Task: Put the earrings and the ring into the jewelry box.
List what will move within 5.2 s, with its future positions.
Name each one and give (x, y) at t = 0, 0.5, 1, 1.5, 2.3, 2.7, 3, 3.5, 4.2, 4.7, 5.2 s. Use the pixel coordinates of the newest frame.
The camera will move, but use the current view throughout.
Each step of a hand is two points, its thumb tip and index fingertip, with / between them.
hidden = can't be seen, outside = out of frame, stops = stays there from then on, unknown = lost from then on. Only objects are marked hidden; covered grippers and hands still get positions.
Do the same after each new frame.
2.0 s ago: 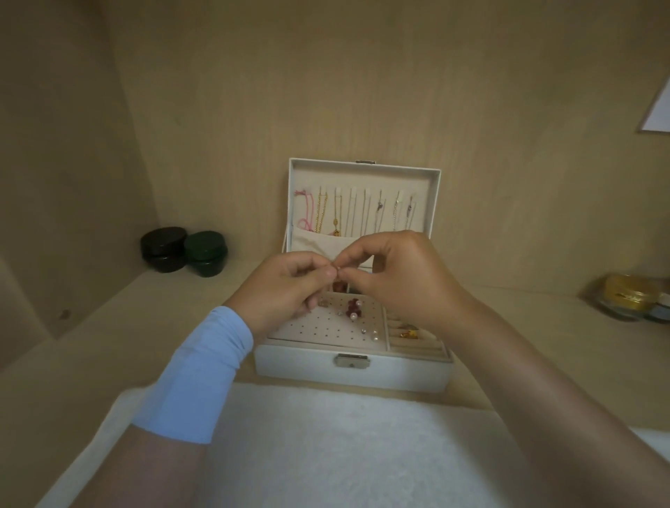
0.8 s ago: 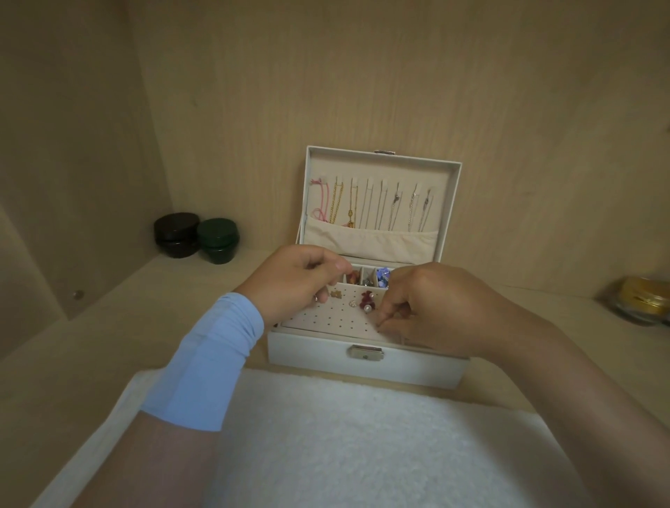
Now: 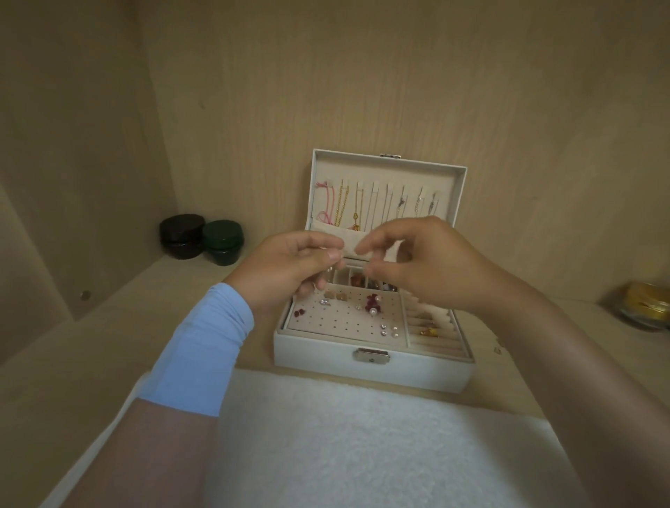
gold pearl earring: (331, 271) (315, 242) (306, 281) (306, 284) (315, 249) (308, 282) (308, 282) (304, 284) (312, 287) stops
left hand: (336, 253)/(346, 248) (314, 247)/(317, 241) (290, 277)/(300, 273) (299, 289)/(304, 287) (312, 256)/(313, 245) (295, 272)/(304, 266) (296, 277)/(307, 269) (295, 279)/(307, 270) (298, 257)/(313, 254) (499, 292)/(506, 295) (501, 347)/(500, 342)
right hand: (362, 268)/(357, 254) (317, 243)/(314, 240) (308, 278)/(307, 282) (302, 285)/(308, 287) (313, 256)/(315, 247) (309, 288)/(307, 285) (311, 283)/(310, 282) (305, 291)/(301, 292) (347, 257)/(337, 260) (532, 325)/(515, 319) (533, 352)/(523, 342)

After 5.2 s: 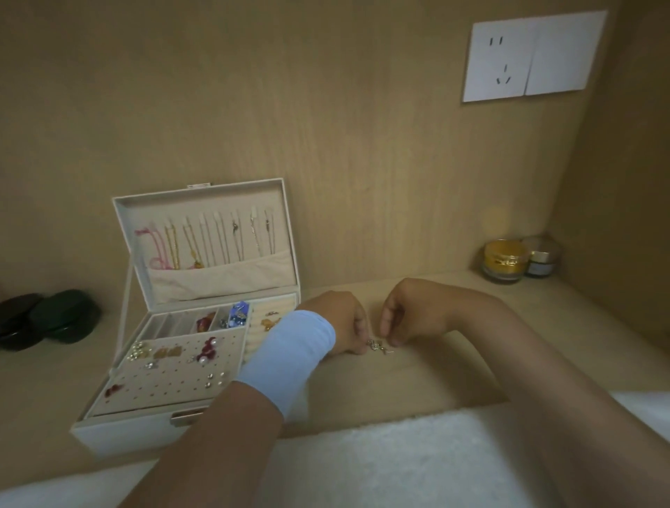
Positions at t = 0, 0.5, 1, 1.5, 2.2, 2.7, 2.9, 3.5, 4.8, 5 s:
silver clover earring: (385, 348) (378, 342) (322, 281) (234, 286) (158, 321) (133, 300) (157, 335) (151, 374) (145, 386) (145, 386)
silver clover earring: hidden hidden hidden hidden hidden hidden hidden hidden (128, 371) (129, 391)
left hand: (365, 349)/(364, 343) (357, 320)/(364, 326) (317, 292)/(321, 290) (209, 294)/(216, 303) (126, 336)/(128, 350) (116, 323)/(116, 336) (97, 319)/(116, 318) (102, 317)/(114, 317) (126, 363)/(132, 364) (130, 375)/(143, 373)
right hand: (393, 345)/(381, 338) (385, 339)/(382, 339) (318, 283)/(314, 286) (212, 289)/(215, 292) (129, 344)/(106, 324) (101, 310)/(103, 307) (128, 342)/(124, 343) (121, 390)/(131, 396) (124, 379)/(115, 383) (117, 401)/(119, 397)

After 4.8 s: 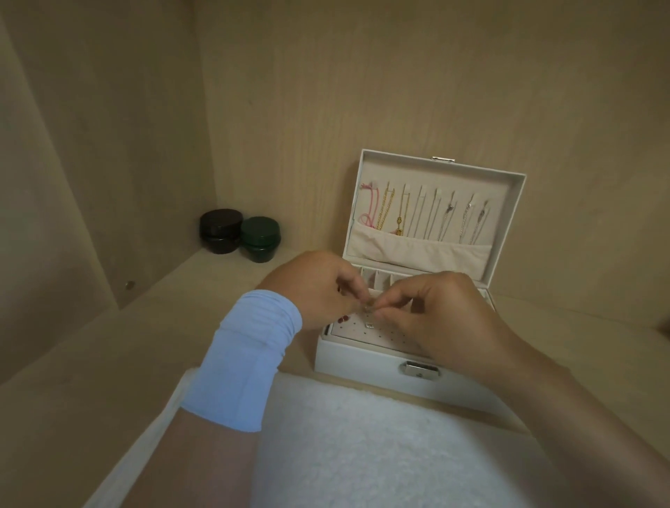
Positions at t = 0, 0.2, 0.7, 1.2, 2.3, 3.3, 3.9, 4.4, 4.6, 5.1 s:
silver clover earring: (366, 308) (361, 325) (366, 334) stops
red earring: hidden hidden hidden (579, 372) (577, 371) (600, 301) (470, 249) (410, 241) (367, 292) (337, 320)
left hand: (363, 300)/(372, 303) (364, 312)/(377, 314) (360, 309)/(373, 314) (454, 293)/(463, 290) (553, 340)/(549, 345) (562, 299)/(572, 298) (451, 246)/(452, 269) (398, 243)/(398, 266) (349, 244)/(357, 253) (347, 241)/(349, 251)
right hand: (374, 314)/(369, 315) (362, 331)/(364, 328) (379, 321)/(363, 325) (524, 288)/(515, 293) (571, 373)/(557, 359) (583, 293)/(591, 318) (459, 260)/(453, 241) (412, 246)/(410, 241) (366, 294)/(367, 295) (342, 324)/(344, 325)

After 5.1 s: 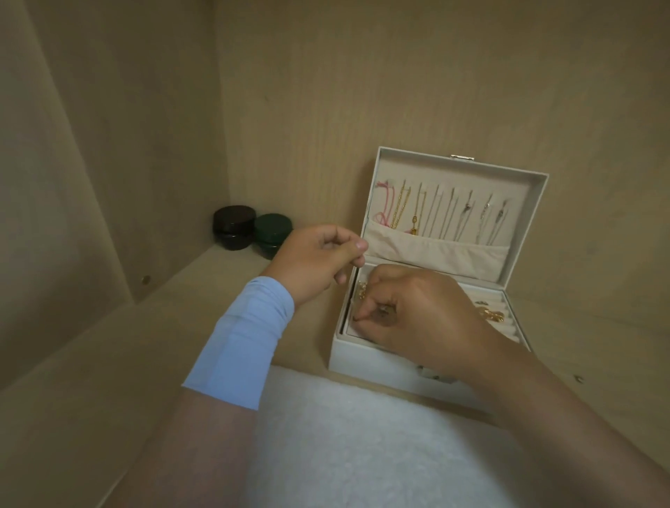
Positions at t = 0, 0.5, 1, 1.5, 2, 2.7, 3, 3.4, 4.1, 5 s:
red earring: (354, 319) (401, 249) (354, 320) (358, 324) stops
silver crystal earring: hidden hidden hidden hidden (391, 268) (401, 267) (390, 309) (384, 311) stops
left hand: (364, 240)/(365, 250) (363, 240)/(365, 249) (361, 243)/(363, 251) (362, 244)/(372, 251) (387, 261)/(394, 265) (399, 270)/(404, 275) (383, 298)/(389, 300) (378, 289)/(394, 293) (371, 292)/(390, 301) (583, 335)/(593, 341)
right hand: (358, 324)/(360, 325) (401, 252)/(401, 260) (357, 325)/(358, 326) (362, 309)/(356, 315) (383, 277)/(388, 260) (403, 269)/(402, 265) (395, 316)/(393, 315) (431, 290)/(437, 294) (389, 314)/(380, 316) (605, 379)/(589, 370)

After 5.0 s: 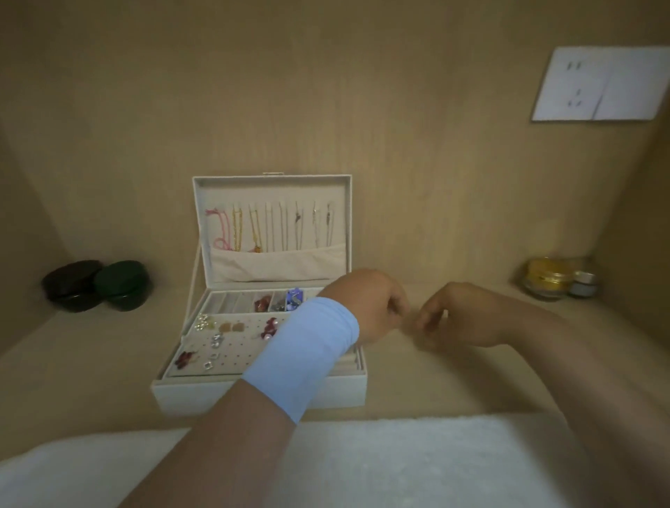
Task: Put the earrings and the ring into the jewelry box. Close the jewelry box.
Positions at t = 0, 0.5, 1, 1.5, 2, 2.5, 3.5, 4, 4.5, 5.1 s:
white jewelry box: (268, 311) (268, 311) (268, 311) (268, 311) (268, 311) (268, 311) (268, 311) (268, 311) (313, 306) (310, 343)
small silver ring: hidden (404, 299) (305, 268) (236, 253) (245, 277) (254, 319) (303, 320) (303, 320) (303, 320) hidden
left hand: (396, 311)/(407, 314) (410, 307)/(409, 295) (302, 270)/(303, 270) (232, 260)/(242, 268) (236, 277)/(243, 289) (236, 316)/(245, 314) (198, 288)/(184, 271) (243, 286)/(251, 283) (257, 175)/(231, 160) (224, 323)/(234, 291)
right hand: (430, 342)/(417, 338) (405, 305)/(410, 315) (309, 260)/(306, 280) (239, 246)/(248, 253) (243, 282)/(233, 278) (247, 318)/(242, 320) (340, 264)/(340, 276) (383, 289)/(373, 298) (379, 195)/(391, 175) (403, 315)/(400, 291)

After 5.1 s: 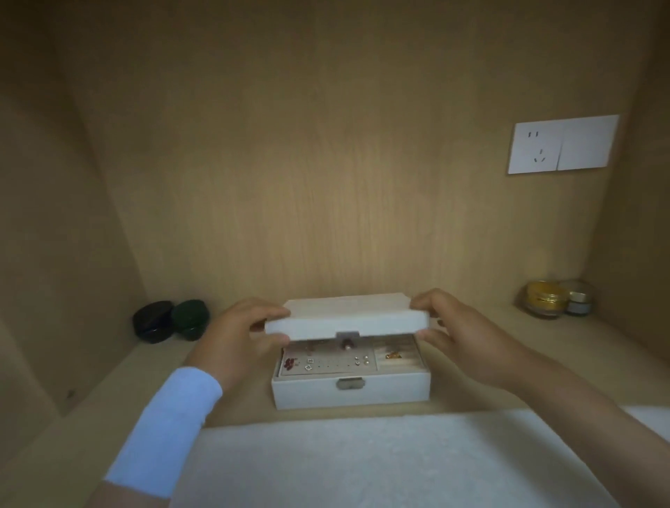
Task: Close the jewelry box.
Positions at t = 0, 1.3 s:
white jewelry box: (350, 350) (286, 337)
left hand: (285, 340)/(292, 315) (252, 347)/(246, 321)
right hand: (417, 330)/(414, 312) (318, 353)/(327, 314)

